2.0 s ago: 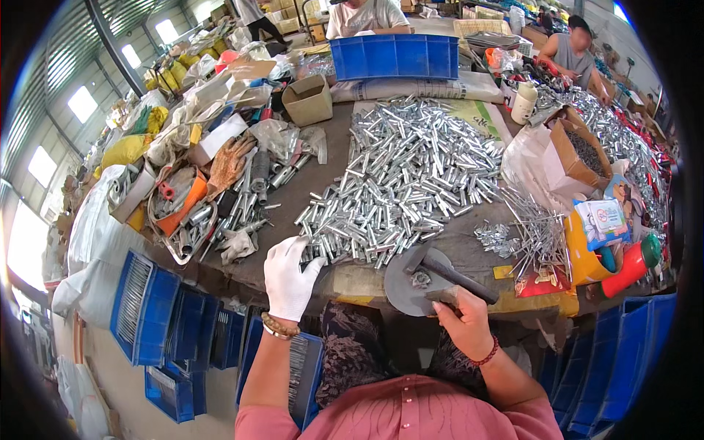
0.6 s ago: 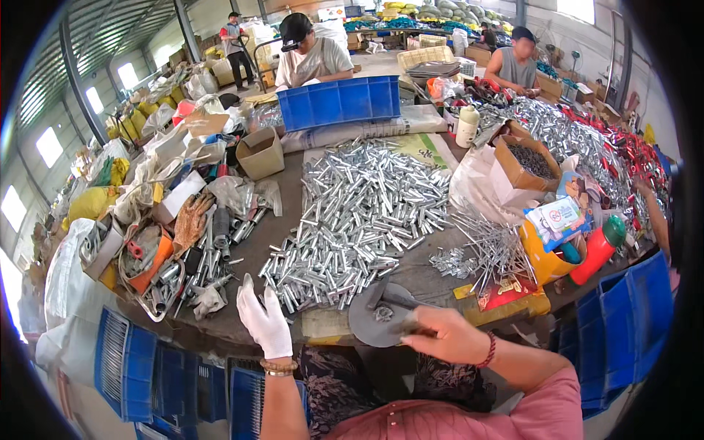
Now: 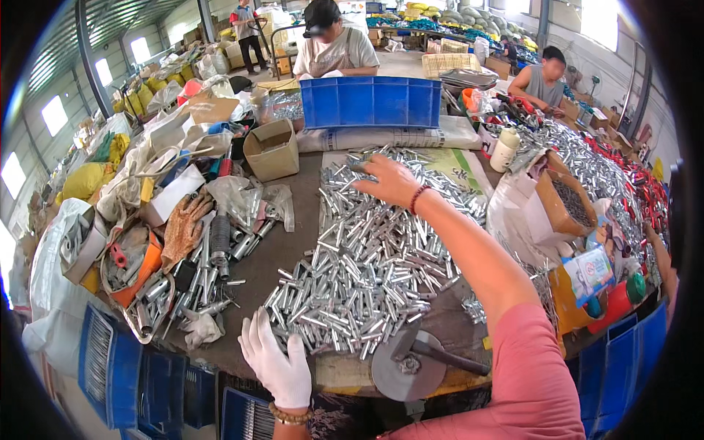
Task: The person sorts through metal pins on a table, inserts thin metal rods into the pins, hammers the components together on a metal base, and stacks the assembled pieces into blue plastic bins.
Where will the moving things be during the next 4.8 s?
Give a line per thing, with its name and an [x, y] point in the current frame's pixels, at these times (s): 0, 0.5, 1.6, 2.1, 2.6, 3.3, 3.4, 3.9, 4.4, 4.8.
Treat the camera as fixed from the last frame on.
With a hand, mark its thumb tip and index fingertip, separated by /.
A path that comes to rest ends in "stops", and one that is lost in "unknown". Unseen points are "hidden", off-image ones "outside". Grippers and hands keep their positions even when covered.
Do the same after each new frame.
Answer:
left hand: [291, 336]/[261, 313] [298, 335]/[261, 316] [292, 348]/[266, 323] [293, 345]/[266, 324] [290, 345]/[267, 323] [293, 340]/[268, 320] [291, 340]/[268, 319] [294, 342]/[269, 321] stops
right hand: [353, 185]/[360, 169] [361, 250]/[354, 235] [365, 151]/[359, 151] [345, 164]/[355, 153] [346, 164]/[353, 157] [353, 223]/[353, 214] [355, 248]/[355, 239] [386, 150]/[381, 149] [375, 162]/[382, 159] [401, 150]/[403, 149]

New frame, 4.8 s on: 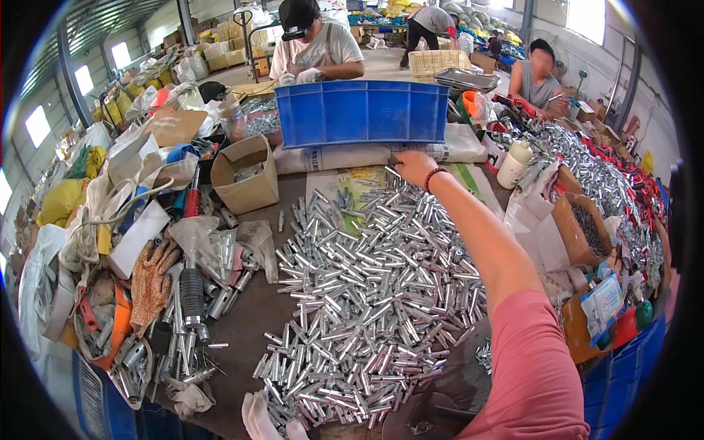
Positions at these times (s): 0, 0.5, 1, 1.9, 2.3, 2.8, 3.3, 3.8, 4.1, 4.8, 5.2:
pile of silver metal pins: [374, 299] [375, 301] [375, 304] [390, 299] [376, 298] [371, 302] [370, 310] [361, 302] [360, 305] [366, 313] [380, 306]
right hand: [395, 166]/[396, 164] [377, 179]/[389, 158] [372, 206]/[374, 198] [338, 382]/[344, 370] [346, 202]/[346, 189] [330, 228]/[333, 214] [358, 338]/[354, 323] [299, 205]/[310, 183] [283, 222]/[292, 192] [309, 280]/[306, 266] [332, 352]/[326, 338]

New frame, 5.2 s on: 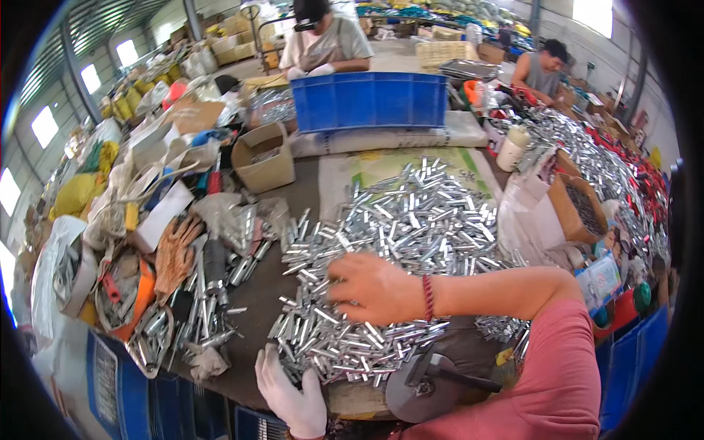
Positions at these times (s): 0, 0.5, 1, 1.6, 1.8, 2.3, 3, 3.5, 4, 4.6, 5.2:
pile of silver metal pins: [387, 269] [384, 272] [378, 281] [378, 278] [379, 279] [378, 281] [382, 275] [374, 284] [376, 289] [404, 272] [377, 280]
right hand: [344, 311]/[338, 299] [421, 165]/[422, 150] [416, 172]/[425, 155] [415, 176]/[422, 168] [415, 178]/[418, 171] [404, 194]/[408, 188] [378, 248]/[375, 234] [378, 187]/[387, 178] [372, 225]/[372, 215] [335, 321]/[345, 305] [434, 170]/[441, 165]

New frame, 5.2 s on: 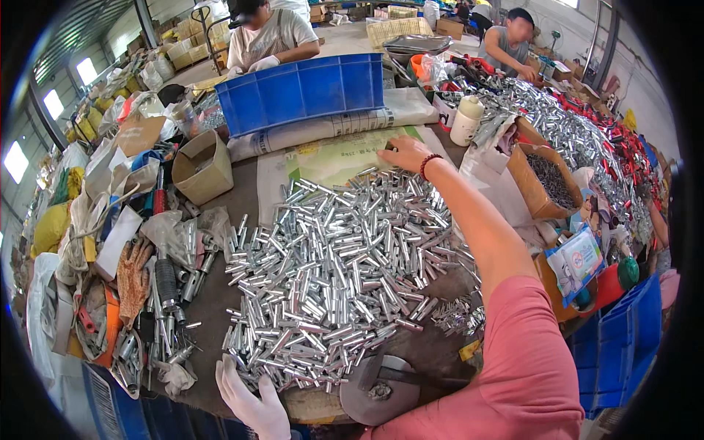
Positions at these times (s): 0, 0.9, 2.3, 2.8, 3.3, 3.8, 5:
pile of silver metal pins: [336, 275] [334, 280] [332, 281] [333, 283] [330, 285] [319, 287] [327, 294]
left hand: [262, 375]/[231, 359] [262, 378]/[230, 359] [268, 381]/[232, 360] [271, 380]/[233, 360] [271, 380]/[234, 360] [276, 377]/[234, 359] [269, 381]/[230, 359]
right hand: [380, 155]/[390, 148] [379, 176]/[394, 169] [289, 186]/[299, 169] [286, 204]/[290, 185] [284, 210]/[286, 196] [274, 326]/[262, 315] [259, 227]/[241, 225]

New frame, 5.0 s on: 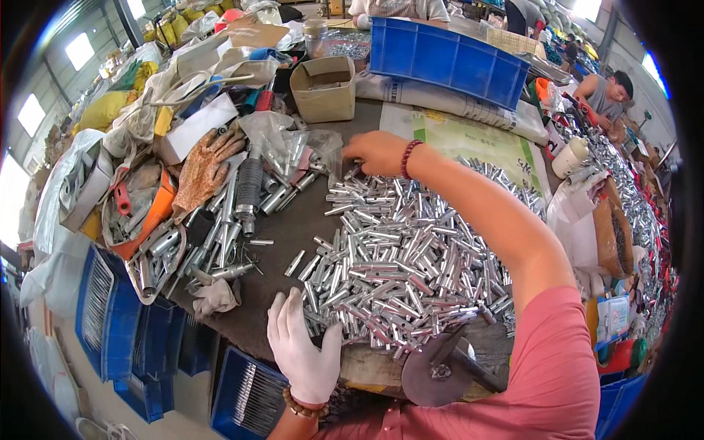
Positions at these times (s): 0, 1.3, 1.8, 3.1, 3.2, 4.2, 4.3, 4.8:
pile of silver metal pins: [407, 258] [408, 254] [402, 250] [421, 244] stops
single silver metal pin: hidden hidden hidden hidden hidden hidden [435, 374] [414, 375]
left hand: [324, 329]/[294, 294] [331, 329]/[293, 292] [330, 323]/[302, 293] [318, 310]/[287, 278] [308, 316]/[280, 291] [418, 373]/[425, 368] [430, 382]/[434, 375] [407, 382]/[408, 375]
right hand: [364, 167]/[345, 158] [401, 160]/[401, 143] [374, 169]/[378, 149] [415, 281]/[405, 261] [459, 356]/[464, 344] [522, 351]/[524, 346] [520, 348]/[522, 341] [456, 385]/[455, 384]

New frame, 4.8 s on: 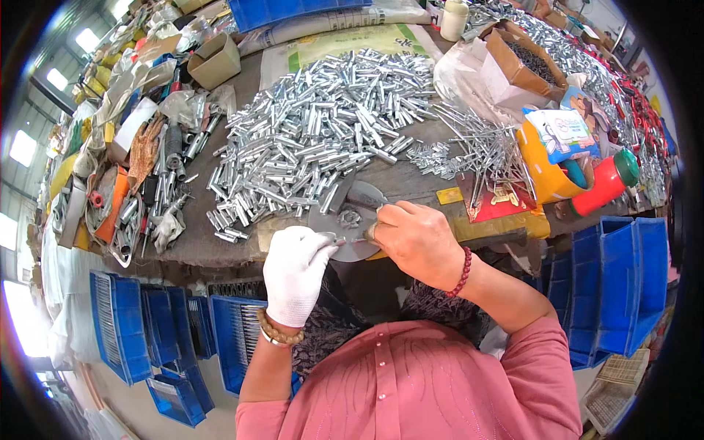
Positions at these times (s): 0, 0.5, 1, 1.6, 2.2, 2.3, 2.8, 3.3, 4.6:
dark-handled hammer: [364, 199] [364, 199] [364, 199] [364, 199] [364, 199] [364, 199] [364, 199] [364, 199] [378, 245]
thin metal rod: [357, 240] [353, 241] [353, 242] [368, 238] [372, 237] [372, 235] hidden hidden hidden
right hand: [386, 241]/[383, 240] [376, 238]/[381, 236] [372, 242]/[376, 235] [396, 216]/[402, 206] [430, 171]/[433, 168] [429, 169]/[434, 165] [357, 234]/[336, 224] [352, 237]/[341, 208] [411, 255]/[394, 243]

